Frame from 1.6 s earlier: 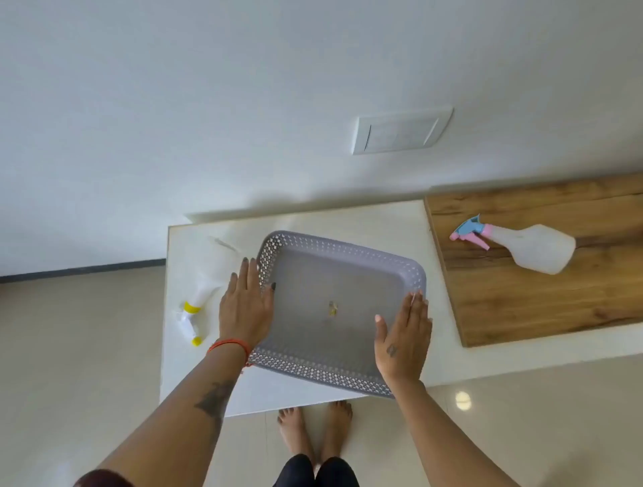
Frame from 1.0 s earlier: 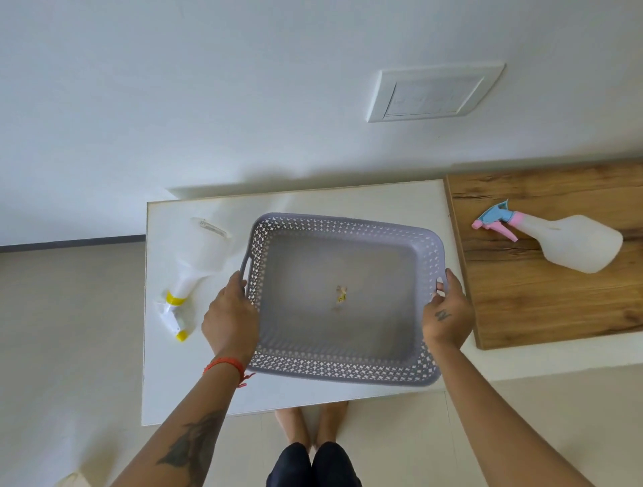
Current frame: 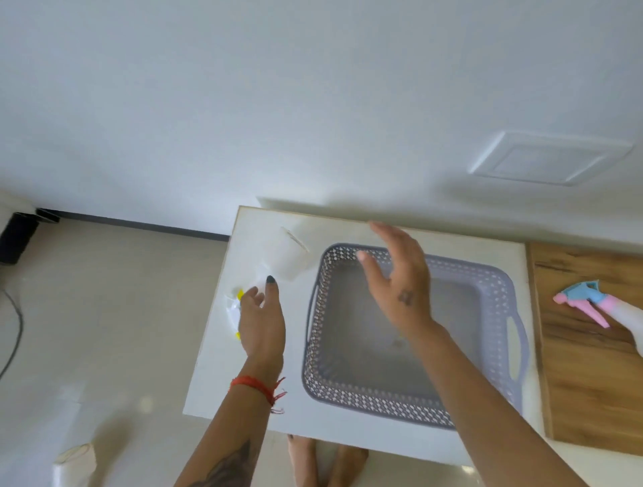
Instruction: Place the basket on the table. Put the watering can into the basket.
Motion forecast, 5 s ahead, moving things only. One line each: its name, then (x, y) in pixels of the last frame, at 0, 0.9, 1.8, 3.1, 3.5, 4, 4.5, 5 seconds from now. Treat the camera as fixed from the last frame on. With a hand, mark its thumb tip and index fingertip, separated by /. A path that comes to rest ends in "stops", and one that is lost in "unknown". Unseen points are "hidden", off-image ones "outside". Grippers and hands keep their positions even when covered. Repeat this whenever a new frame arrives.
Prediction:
spray bottle with yellow nozzle and collar: (276, 263) (258, 244) (377, 296) (354, 281) stops
spray bottle with blue head and pink trigger: (621, 311) (621, 311) (621, 311) (621, 311) (621, 311) outside (640, 339) (465, 333)
left hand: (266, 280)/(261, 288) (261, 234)/(256, 243) (369, 320)/(389, 275) (460, 351)/(448, 328) outside/(617, 319) outside outside/(625, 306) (456, 354)/(430, 303)
right hand: (362, 250)/(373, 224) (275, 265)/(274, 221) (352, 328)/(389, 278) (473, 321)/(552, 291) outside outside outside (478, 336)/(480, 298)

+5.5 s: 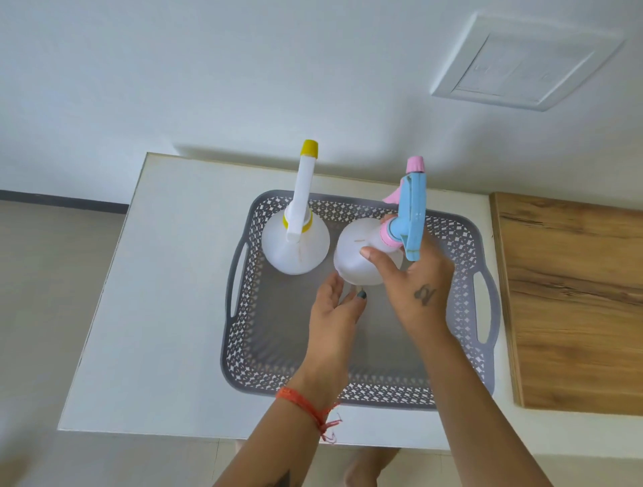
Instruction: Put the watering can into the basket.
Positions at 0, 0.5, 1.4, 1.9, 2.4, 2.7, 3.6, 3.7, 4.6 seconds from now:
left hand: (360, 303)/(344, 266) (361, 291)/(339, 256) (599, 410)/(578, 384) outside outside outside outside outside (486, 304)/(483, 324)
right hand: (364, 248)/(387, 227) (358, 236)/(384, 219) (636, 441)/outside outside outside outside outside outside outside

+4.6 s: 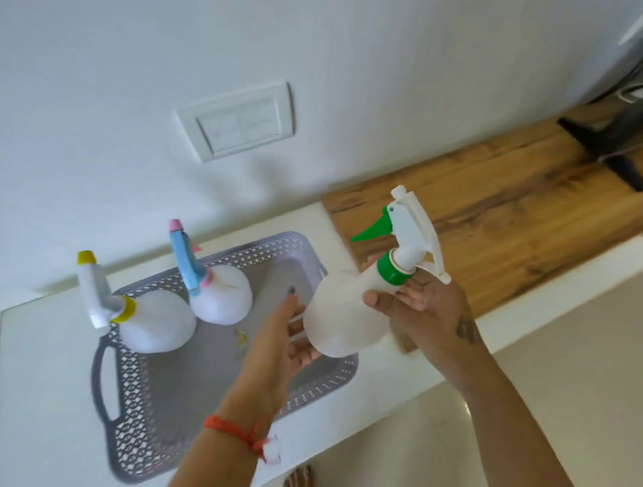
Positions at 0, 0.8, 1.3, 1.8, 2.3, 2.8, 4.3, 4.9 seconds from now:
spray bottle with green trigger and collar: (357, 303) (278, 266) stops
left hand: (297, 298)/(313, 311) (270, 306)/(267, 293) (308, 325)/(308, 310) outside outside outside outside outside
right hand: (358, 302)/(366, 268) (261, 264)/(284, 243) (339, 286)/(363, 253) outside outside outside outside outside

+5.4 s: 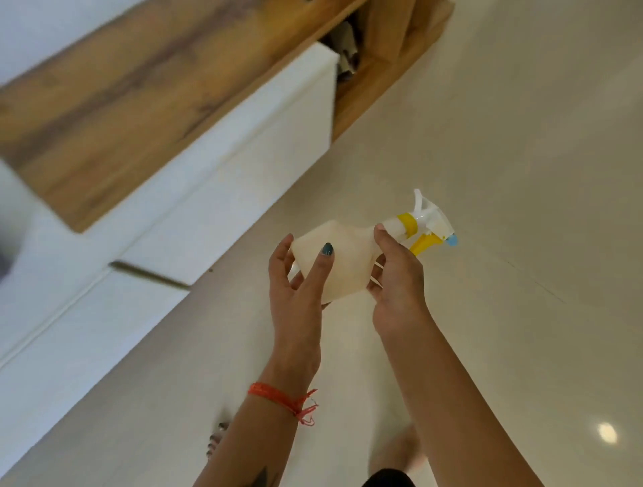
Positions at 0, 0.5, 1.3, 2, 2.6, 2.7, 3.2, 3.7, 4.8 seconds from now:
spray bottle with yellow trigger and blue nozzle: (344, 258) outside outside outside outside stops
left hand: (314, 250)/(281, 230) outside outside outside outside outside outside unknown
right hand: (364, 227)/(363, 233) outside outside outside outside outside outside unknown

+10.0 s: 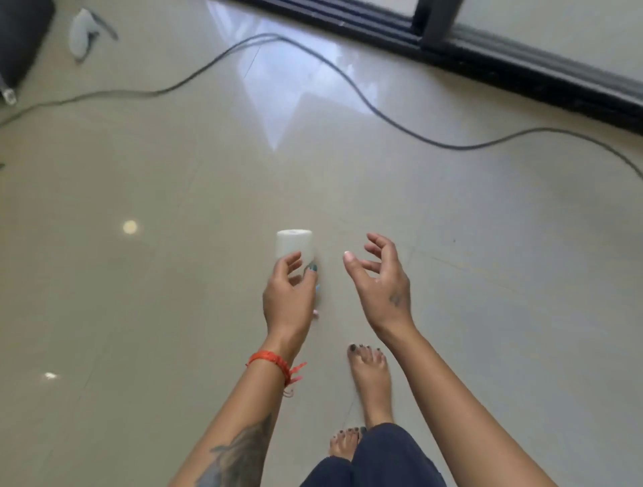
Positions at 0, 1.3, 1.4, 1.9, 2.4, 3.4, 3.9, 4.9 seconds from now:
spray bottle with pink head and blue trigger: (295, 256) (479, 261) (548, 283) outside hidden hidden hidden hidden
left hand: (307, 269)/(296, 252) (494, 264)/(453, 223) (588, 298)/(537, 244) outside unknown
right hand: (342, 253)/(361, 234) (456, 280)/(529, 230) (527, 308)/(619, 264) outside unknown

